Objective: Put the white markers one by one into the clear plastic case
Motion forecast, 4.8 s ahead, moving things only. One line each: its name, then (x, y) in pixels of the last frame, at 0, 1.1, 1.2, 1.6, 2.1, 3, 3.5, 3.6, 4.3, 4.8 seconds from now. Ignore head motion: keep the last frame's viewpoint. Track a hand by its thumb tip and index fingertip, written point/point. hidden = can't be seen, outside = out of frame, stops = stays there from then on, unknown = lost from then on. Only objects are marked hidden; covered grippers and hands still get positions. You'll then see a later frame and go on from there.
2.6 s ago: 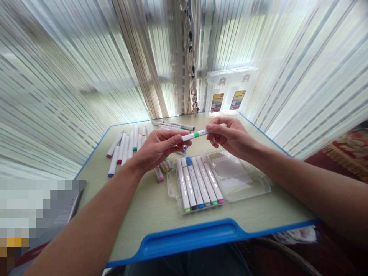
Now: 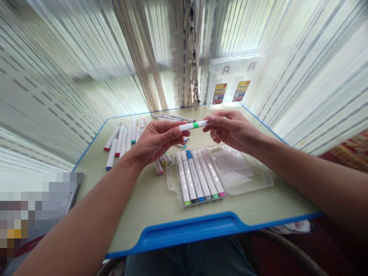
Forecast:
white marker with green band: (204, 123) (203, 123) (203, 124) (201, 125) (200, 127) (201, 136) (198, 131) (196, 129) (187, 124) (186, 123)
left hand: (183, 131)/(187, 126) (187, 128)/(188, 126) (188, 130)/(188, 126) (190, 132)/(189, 130) (189, 131)/(189, 132) (199, 144)/(200, 138) (191, 129)/(194, 129) (188, 127)/(191, 126) (173, 120)/(178, 120) (171, 120)/(177, 120)
right hand: (207, 117)/(207, 124) (204, 119)/(203, 123) (204, 119)/(203, 124) (203, 121)/(202, 126) (202, 123)/(200, 128) (194, 142)/(202, 140) (196, 133)/(198, 133) (197, 131)/(197, 130) (204, 126)/(195, 122) (206, 124)/(198, 121)

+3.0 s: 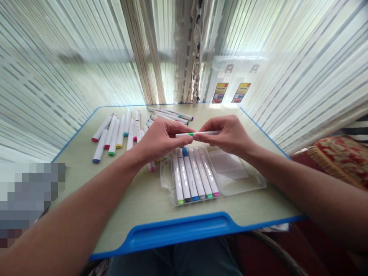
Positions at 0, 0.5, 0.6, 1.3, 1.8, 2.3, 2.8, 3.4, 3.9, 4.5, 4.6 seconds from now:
white marker with green band: (199, 134) (197, 128) (195, 126) (185, 120) (185, 119) (189, 116) (197, 114) (194, 118) (194, 127) (192, 126) (191, 125)
left hand: (197, 142)/(198, 136) (189, 126)/(192, 126) (187, 123)/(190, 123) (171, 115)/(177, 115) (169, 114)/(176, 115) (171, 111)/(179, 115) (177, 115)/(183, 114) (185, 122)/(184, 121) (194, 131)/(191, 129) (193, 129)/(191, 126) (192, 126)/(190, 124)
right hand: (192, 139)/(200, 138) (195, 131)/(196, 130) (196, 128)/(196, 128) (204, 123)/(195, 119) (206, 122)/(197, 118) (205, 115)/(201, 115) (212, 110)/(209, 111) (205, 114)/(205, 115) (195, 131)/(195, 129) (196, 128)/(195, 127) (196, 126)/(194, 125)

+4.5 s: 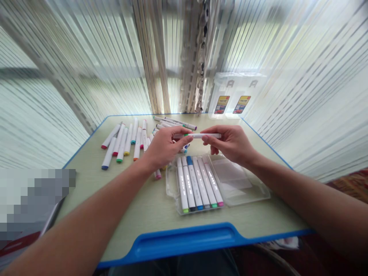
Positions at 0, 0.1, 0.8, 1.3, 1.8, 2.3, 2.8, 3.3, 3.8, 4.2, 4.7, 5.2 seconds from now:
white marker with green band: (197, 136) (196, 135) (194, 130) (199, 126) (204, 126) (205, 129) (203, 129) (201, 130) (200, 134) (203, 141) (204, 142) (200, 136)
left hand: (198, 139)/(195, 136) (197, 137)/(194, 134) (191, 128)/(188, 131) (181, 126)/(188, 126) (186, 130)/(191, 126) (191, 138)/(195, 130) (186, 131)/(190, 128) (189, 133)/(189, 131) (194, 136)/(191, 135) (201, 146)/(198, 143) (202, 148)/(200, 145) (195, 138)/(195, 134)
right hand: (201, 138)/(199, 137) (201, 137)/(199, 135) (211, 125)/(204, 127) (215, 119)/(207, 126) (218, 119)/(211, 125) (218, 119)/(211, 126) (216, 119)/(211, 127) (216, 120)/(210, 129) (205, 131)/(206, 135) (200, 144)/(207, 143) (198, 147)/(207, 145) (201, 139)/(203, 137)

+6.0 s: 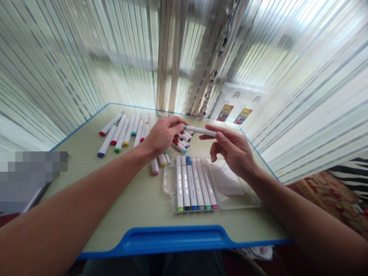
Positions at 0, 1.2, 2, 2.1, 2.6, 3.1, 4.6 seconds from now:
white marker with green band: (198, 130) (205, 130) (203, 139) (203, 140) (203, 142) (201, 133) (207, 128)
left hand: (187, 127)/(190, 129) (190, 128)/(194, 128) (202, 141)/(193, 138) (204, 144)/(193, 140) (203, 146)/(196, 143) (195, 131)/(194, 132) (190, 128)/(195, 127)
right hand: (215, 133)/(205, 127) (219, 126)/(214, 130) (205, 142)/(204, 140) (204, 144)/(204, 142) (201, 146)/(204, 144) (210, 135)/(206, 133) (221, 126)/(216, 128)

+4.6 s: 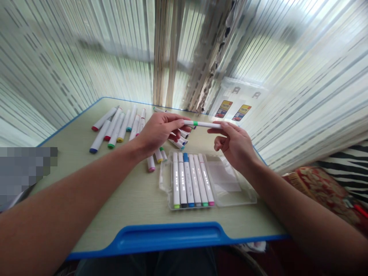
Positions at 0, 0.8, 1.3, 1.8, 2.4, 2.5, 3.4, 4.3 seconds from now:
white marker with green band: (205, 124) (203, 132) (201, 141) (203, 142) (197, 131) (196, 129) stops
left hand: (188, 123)/(193, 123) (194, 132)/(192, 132) (199, 144)/(190, 142) (199, 145)/(196, 145) (191, 130)/(189, 130) (188, 126)/(187, 127) (186, 117)/(183, 124) (179, 114)/(184, 122)
right hand: (219, 122)/(214, 125) (208, 131)/(210, 133) (199, 142)/(206, 144) (197, 146)/(205, 146) (203, 136)/(206, 137) (205, 133)/(206, 135) (213, 125)/(208, 126) (210, 127)/(206, 133)

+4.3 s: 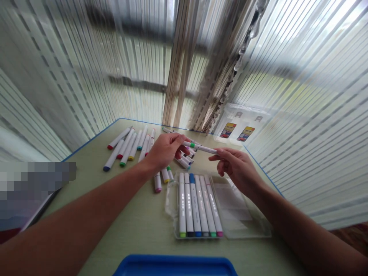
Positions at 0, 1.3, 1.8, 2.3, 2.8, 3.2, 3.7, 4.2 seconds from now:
white marker with green band: (202, 148) (206, 161) (208, 155) (207, 156) (207, 158) (211, 158) (213, 162) (218, 159)
left hand: (187, 136)/(191, 143) (208, 163)/(207, 162) (201, 151)/(203, 155) (201, 149)/(201, 157) (203, 158)/(205, 155) (203, 156)/(203, 155) (208, 164)/(204, 162) (203, 154)/(208, 152)
right hand: (216, 149)/(212, 154) (205, 164)/(206, 164) (213, 154)/(211, 159) (211, 155)/(207, 155) (208, 159)/(203, 157) (208, 159)/(205, 157) (206, 163)/(208, 164) (211, 157)/(213, 164)

